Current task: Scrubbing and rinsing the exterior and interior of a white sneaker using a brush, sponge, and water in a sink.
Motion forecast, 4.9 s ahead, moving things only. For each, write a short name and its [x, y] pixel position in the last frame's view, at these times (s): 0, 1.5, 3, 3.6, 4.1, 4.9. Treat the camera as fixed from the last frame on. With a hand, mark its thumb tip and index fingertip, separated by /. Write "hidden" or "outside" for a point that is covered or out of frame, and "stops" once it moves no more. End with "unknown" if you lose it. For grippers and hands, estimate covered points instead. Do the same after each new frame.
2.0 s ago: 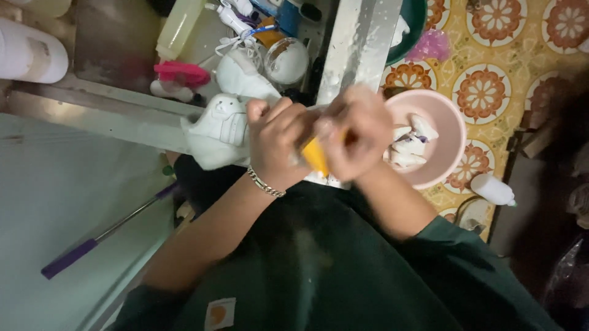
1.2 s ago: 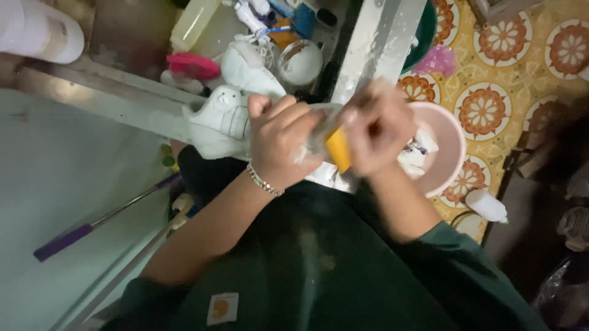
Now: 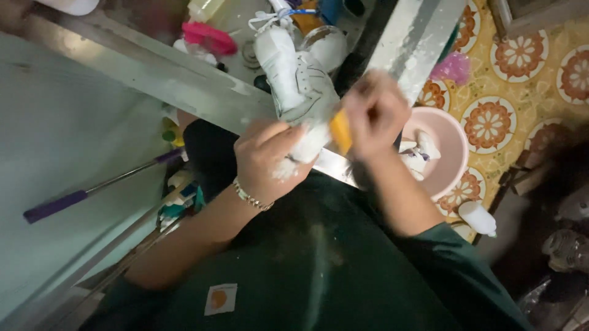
white sneaker: [302, 92] [271, 104] [268, 108] [248, 115] [241, 103] [248, 98]
orange scrub brush: [340, 131] [308, 102] [311, 54] [313, 68] [302, 137] [313, 59]
left hand: [319, 141]/[310, 132] [281, 161]/[262, 157] [255, 181]/[237, 168] [185, 115]/[179, 111] [248, 133]/[220, 88] [213, 113]/[228, 113]
right hand: [346, 100]/[353, 123] [299, 79]/[313, 99] [306, 31]/[326, 48] [301, 93]/[296, 80] [279, 155]/[289, 129] [286, 65]/[311, 51]

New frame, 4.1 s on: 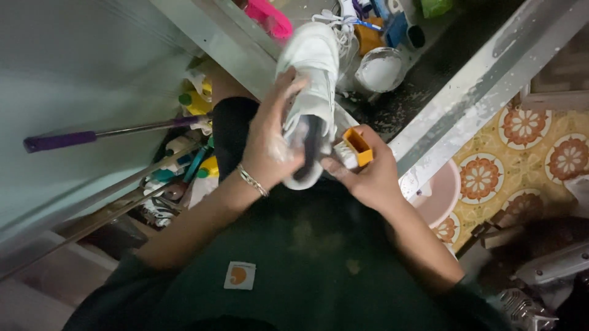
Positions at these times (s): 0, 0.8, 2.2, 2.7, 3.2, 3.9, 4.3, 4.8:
white sneaker: [309, 99] [312, 95] [305, 112] [314, 87] [322, 77] [320, 81] [324, 106] [331, 100]
orange scrub brush: [355, 149] [382, 77] hidden hidden hidden hidden hidden hidden
green spray bottle: [436, 7] [436, 7] outside [454, 93] [385, 162] [415, 147] [433, 191] [402, 160]
left hand: [304, 130]/[302, 79] [281, 101]/[281, 101] [281, 159]/[274, 154] [285, 122]/[297, 98] [294, 111]/[295, 88] [296, 101]/[304, 83] [365, 145]/[344, 122] [364, 148]/[345, 138]
right hand: [327, 159]/[344, 138] [360, 76]/[378, 69] outside [513, 65]/[507, 51] [349, 147]/[369, 126] [388, 114]/[410, 103] [402, 164]/[418, 144] [365, 141]/[392, 122]

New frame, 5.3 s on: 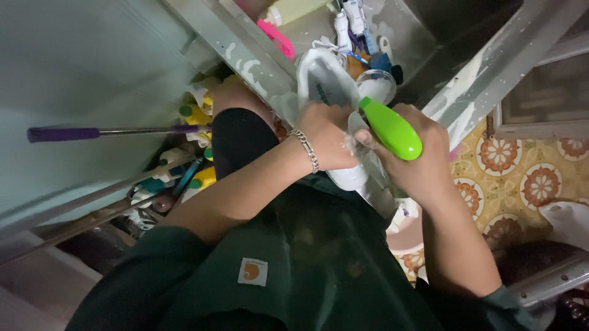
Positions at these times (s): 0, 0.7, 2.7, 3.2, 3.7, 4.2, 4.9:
white sneaker: [329, 101] [330, 103] [302, 116] [311, 107] [346, 105] [350, 111] [351, 103]
green spray bottle: [391, 149] [397, 139] [419, 22] [419, 22] hidden hidden hidden
white-handled brush with dark bristles: [387, 52] [387, 52] [390, 48] [380, 100] [374, 118] [374, 120] [336, 147]
left hand: [362, 146]/[350, 137] [366, 150]/[351, 139] [296, 96]/[281, 126] [324, 110]/[304, 124] [336, 89]/[359, 98] [332, 84]/[368, 94] [326, 90]/[367, 96]
right hand: [358, 132]/[381, 118] [364, 133]/[377, 113] [389, 36]/[395, 31] [396, 96]/[398, 88] [391, 137]/[403, 118] [371, 129]/[379, 112] [356, 134]/[364, 121]

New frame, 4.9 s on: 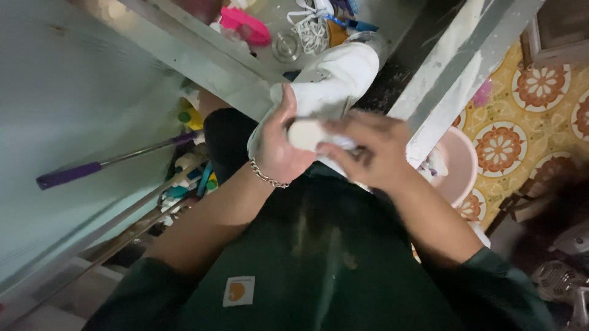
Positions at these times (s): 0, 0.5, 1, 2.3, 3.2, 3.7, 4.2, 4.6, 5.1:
white sneaker: [318, 97] [316, 103] [315, 106] [324, 101] [315, 119] [315, 122] [311, 111] stops
white-handled brush with dark bristles: [324, 138] [356, 99] [367, 95] [322, 137] [356, 92] [353, 97] [364, 101] [381, 85] [404, 86]
left hand: [287, 88]/[334, 84] [283, 87]/[333, 88] [281, 93]/[322, 84] [283, 96]/[327, 91] [336, 154]/[340, 143] [334, 149]/[338, 135] [317, 153]/[318, 146] [315, 153]/[306, 160] [344, 175]/[344, 164]
right hand: [330, 130]/[335, 114] [345, 114]/[352, 102] [354, 113]/[357, 100] [327, 133]/[332, 118] [345, 107]/[350, 97] [343, 113]/[345, 103] [360, 105]/[369, 96] [374, 96]/[381, 87] [389, 104]/[395, 97]

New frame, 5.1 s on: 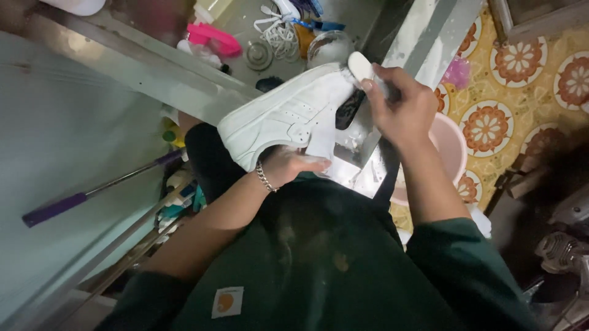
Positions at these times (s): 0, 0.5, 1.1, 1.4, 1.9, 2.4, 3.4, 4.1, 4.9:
white sneaker: [287, 115] [288, 119] [286, 120] [286, 120] [294, 111] [303, 97] [283, 97] [277, 92] [281, 74]
white-handled brush with dark bristles: [370, 78] [329, 98] [317, 93] [314, 90] [324, 127] [354, 89] [304, 105] [359, 31] [358, 46]
left hand: [327, 172]/[326, 162] [332, 173]/[330, 149] [335, 171]/[332, 148] [335, 174]/[333, 153] [341, 168]/[335, 149] [264, 118]/[304, 104] [189, 68]/[240, 43] [190, 45]/[243, 31] [299, 142]/[289, 98]
right hand: [358, 97]/[363, 89] [324, 116]/[331, 104] [313, 112]/[314, 98] [308, 112]/[310, 99] [327, 123]/[331, 104] [359, 90]/[367, 86] [295, 115]/[296, 96] [346, 51]/[360, 42] [366, 60]/[360, 46]

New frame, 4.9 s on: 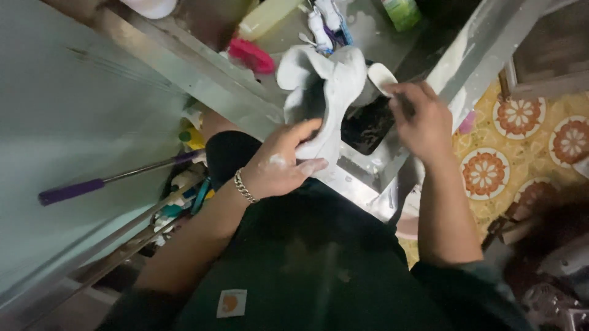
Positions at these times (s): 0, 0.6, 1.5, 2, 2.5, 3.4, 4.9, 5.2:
white sneaker: [324, 101] [346, 112] [349, 105] [347, 105] [350, 103] [319, 64] [396, 106] [396, 108]
white-handled brush with dark bristles: [390, 86] [386, 119] [363, 137] [403, 103] hidden hidden [393, 149] [401, 139]
left hand: [332, 164]/[326, 123] [354, 162]/[353, 131] [352, 163]/[348, 127] [352, 165]/[348, 134] [308, 128]/[305, 97] [286, 65]/[287, 64] [390, 83]/[384, 80] [391, 82]/[379, 80]
right hand: [396, 100]/[392, 87] [370, 133]/[377, 119] [365, 137]/[367, 134] [394, 112]/[401, 105] [369, 127]/[361, 103] [368, 93]/[372, 91] [398, 141]/[402, 134] [400, 141]/[406, 137]

